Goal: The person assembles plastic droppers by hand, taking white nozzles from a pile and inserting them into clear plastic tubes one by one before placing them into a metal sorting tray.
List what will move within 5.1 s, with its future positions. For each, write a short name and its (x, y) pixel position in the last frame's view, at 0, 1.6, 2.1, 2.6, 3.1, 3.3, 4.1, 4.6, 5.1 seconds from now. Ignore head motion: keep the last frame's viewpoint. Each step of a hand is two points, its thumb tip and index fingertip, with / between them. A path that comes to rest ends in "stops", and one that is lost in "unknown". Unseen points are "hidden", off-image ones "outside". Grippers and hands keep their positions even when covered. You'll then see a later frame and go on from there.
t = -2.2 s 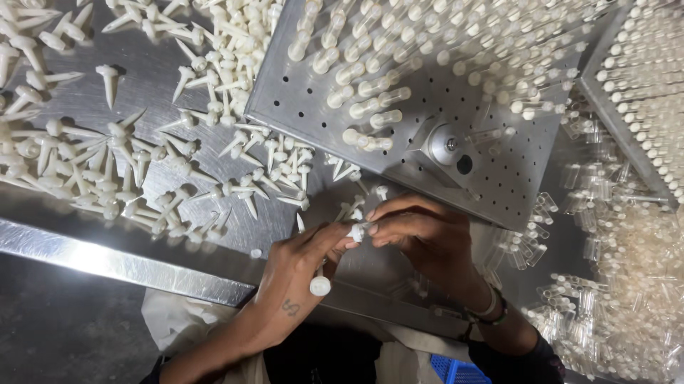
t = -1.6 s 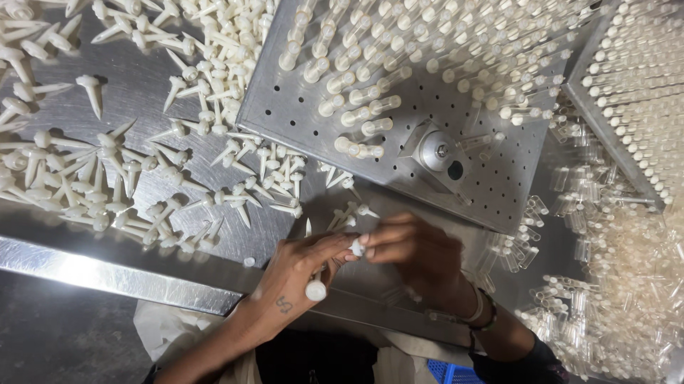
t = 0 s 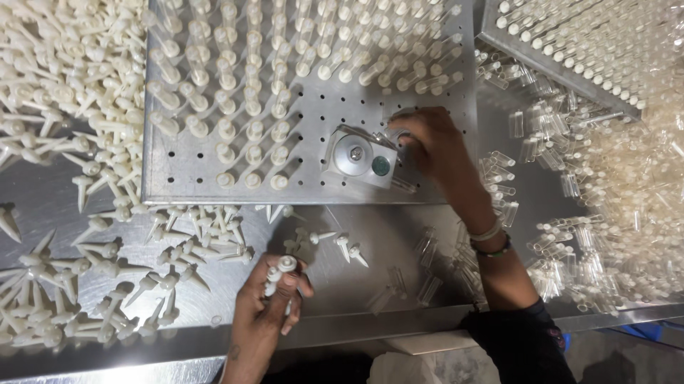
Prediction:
white nozzle: (286, 263) hidden hidden hidden hidden (275, 268) (288, 267) (296, 272) (314, 261)
clear plastic tube: hidden hidden hidden hidden (405, 164) (379, 176) (393, 170) (377, 176) (322, 258)
clear plastic tube: hidden (429, 146) (444, 137) (407, 136) stops
bunch of white nozzles: (273, 279) hidden (255, 284) (251, 281) (259, 288) (262, 284) (268, 286) (274, 286) (274, 279)
right hand: (402, 138)/(396, 124) (430, 150)/(435, 149) (436, 140)/(428, 140) (435, 142)/(435, 129) (407, 167)/(405, 151) (385, 184)/(384, 173) (387, 182)/(401, 161) (379, 191)/(379, 184) (322, 278)/(322, 251)

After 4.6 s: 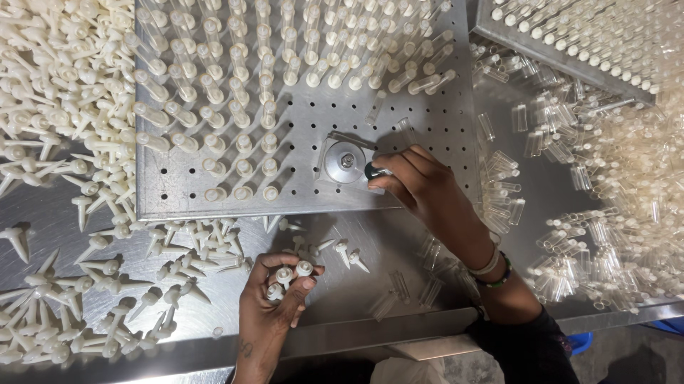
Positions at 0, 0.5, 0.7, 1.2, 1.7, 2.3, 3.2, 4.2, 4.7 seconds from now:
white nozzle: (303, 269) (319, 258) (310, 262) (216, 187) (196, 161) stops
clear plastic tube: (379, 172) (322, 256) (313, 259) (221, 186) (205, 174) (186, 160) stops
white nozzle: hidden hidden hidden hidden hidden hidden (304, 253) (236, 210) (199, 188)
clear plastic tube: hidden hidden hidden hidden hidden (416, 157) (306, 252) (229, 214) (186, 193)
left hand: (311, 276)/(298, 257) (310, 269)/(309, 259) (306, 274)/(303, 264) (232, 266)/(201, 239) (245, 281)/(236, 245) (244, 246)/(252, 242) (305, 262)/(307, 251) (195, 293)/(188, 245) (226, 265)/(230, 250)
right hand: (379, 186)/(380, 179) (324, 274)/(322, 248) (315, 274)/(311, 259) (224, 202)/(217, 178) (246, 175)/(236, 140) (412, 169)/(415, 156) (321, 258)/(317, 248) (213, 193)/(187, 186) (376, 100)/(357, 99)

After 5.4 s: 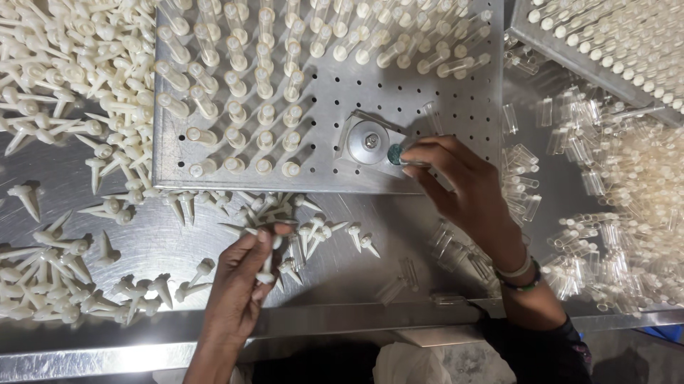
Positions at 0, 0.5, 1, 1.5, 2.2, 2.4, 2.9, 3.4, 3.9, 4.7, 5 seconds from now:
white nozzle: (275, 241) (310, 239) (308, 243) (166, 149) (182, 137) stops
clear plastic tube: (407, 160) (390, 159) (313, 240) (258, 200) (168, 136) stops
white nozzle: hidden hidden hidden hidden (264, 241) (265, 233) (301, 246) (324, 254) (308, 255) hidden hidden
clear plastic tube: (434, 118) (434, 118) (434, 118) (434, 118) (437, 120) (438, 120) (400, 163) (337, 248) (321, 250) hidden hidden
bunch of white nozzles: hidden hidden hidden hidden (265, 257) (275, 254) (285, 256) (301, 261) (291, 261) (168, 262) hidden
left hand: (262, 231)/(286, 232) (298, 246)/(307, 244) (297, 254)/(304, 251) (285, 263)/(265, 229) (275, 256)/(278, 243) (280, 246)/(291, 239) (307, 251)/(312, 237) (325, 260)/(325, 252) (312, 267)/(315, 258) (206, 257)/(198, 242) (127, 258)/(54, 231)
right hand: (406, 169)/(408, 155) (388, 175)/(391, 164) (318, 240)/(311, 230) (163, 162)/(157, 146) (386, 112)/(388, 101) (434, 129)/(444, 118) (402, 172)/(404, 159) (354, 243)/(347, 231) (343, 247)/(330, 252) (238, 199)/(212, 198) (190, 159)/(150, 151)

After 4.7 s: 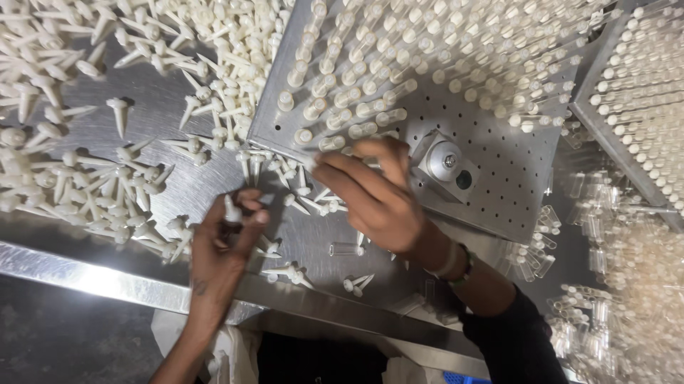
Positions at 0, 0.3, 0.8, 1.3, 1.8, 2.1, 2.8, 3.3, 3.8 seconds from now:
metal dispenser with green pad: (450, 166) (450, 166) (464, 161) (490, 178) (498, 180) stops
white nozzle: hidden hidden hidden hidden hidden hidden (393, 261) (401, 250) (432, 139)
clear plastic tube: hidden hidden hidden hidden (588, 188) (528, 196) (484, 212) (413, 248) (446, 142)
bunch of white nozzles: hidden (148, 168) (295, 213) (324, 235) (362, 251) (374, 252) (377, 255) (382, 250) (361, 244)
left hand: (268, 218)/(261, 202) (201, 194)/(153, 146) (311, 254)/(314, 194) (326, 243)/(337, 226) (363, 228)/(368, 233) (390, 243)/(395, 243) (402, 267)/(401, 256) (394, 262)/(401, 250) (364, 223)/(374, 218)
right hand: (337, 175)/(320, 166) (303, 125)/(276, 106) (447, 192)/(478, 146) (497, 210)/(536, 176) (580, 192)/(596, 184) (543, 210)/(554, 203) (492, 219)/(503, 209) (429, 251)/(429, 244) (462, 149)/(454, 141)

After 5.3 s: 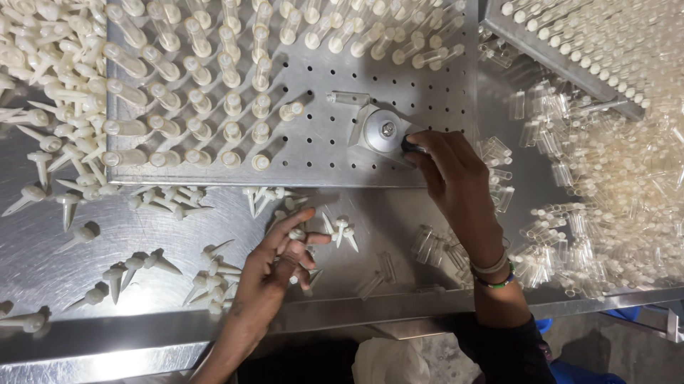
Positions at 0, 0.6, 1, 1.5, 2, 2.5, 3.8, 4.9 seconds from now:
white nozzle: (296, 235) (315, 246) (315, 249) (280, 146) (275, 138) stops
clear plastic tube: (411, 147) (322, 243) (320, 246) (287, 147) (284, 137) stops
white nozzle: hidden hidden hidden hidden hidden (282, 240) (312, 243) (274, 161)
clear plastic tube: hidden hidden hidden hidden hidden (402, 178) (324, 238) (280, 161)
bunch of white nozzles: (291, 267) (276, 259) (265, 254) (252, 247) (249, 252) (279, 256) hidden hidden
left hand: (302, 242)/(310, 216) (314, 255)/(329, 249) (300, 265)/(315, 248) (273, 243)/(272, 217) (267, 238)/(285, 227) (296, 241)/(308, 225) (307, 259)/(315, 250) (274, 240)/(302, 215)
right hand: (411, 155)/(415, 139) (334, 239)/(332, 238) (329, 242)/(326, 235) (313, 152)/(295, 143) (369, 258)/(375, 238) (406, 193)/(410, 182) (336, 234)/(330, 229) (331, 266)/(319, 252)

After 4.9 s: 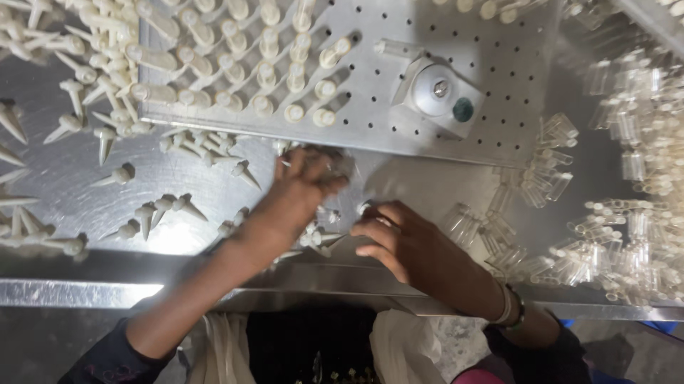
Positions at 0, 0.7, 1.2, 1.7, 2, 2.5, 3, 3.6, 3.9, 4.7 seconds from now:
white nozzle: hidden hidden hidden hidden (334, 204) (353, 204) (360, 205) (357, 202) (404, 103) (342, 60)
clear plastic tube: hidden hidden hidden (460, 121) (451, 123) (389, 194) (375, 206) (369, 201) (426, 106) (354, 54)
bunch of white nozzles: (326, 167) (280, 192) (268, 201) (319, 221) (323, 216) (348, 232) (360, 233) (351, 231) (346, 230) (326, 210)
left hand: (311, 205)/(343, 183) (298, 221)/(292, 189) (280, 192)/(279, 187) (335, 195)/(345, 195) (355, 205)/(354, 205) (361, 216)/(367, 214) (363, 219)/(370, 210) (355, 217)/(358, 199) (355, 203)/(360, 207) (324, 176)/(340, 193)
right hand: (368, 240)/(358, 225) (345, 220)/(333, 197) (495, 96)/(498, 63) (472, 134)/(473, 122) (460, 138)/(462, 116) (407, 198)/(412, 179) (396, 206)/(392, 193) (394, 201)/(380, 186) (438, 115)/(428, 107) (407, 54)/(396, 32)

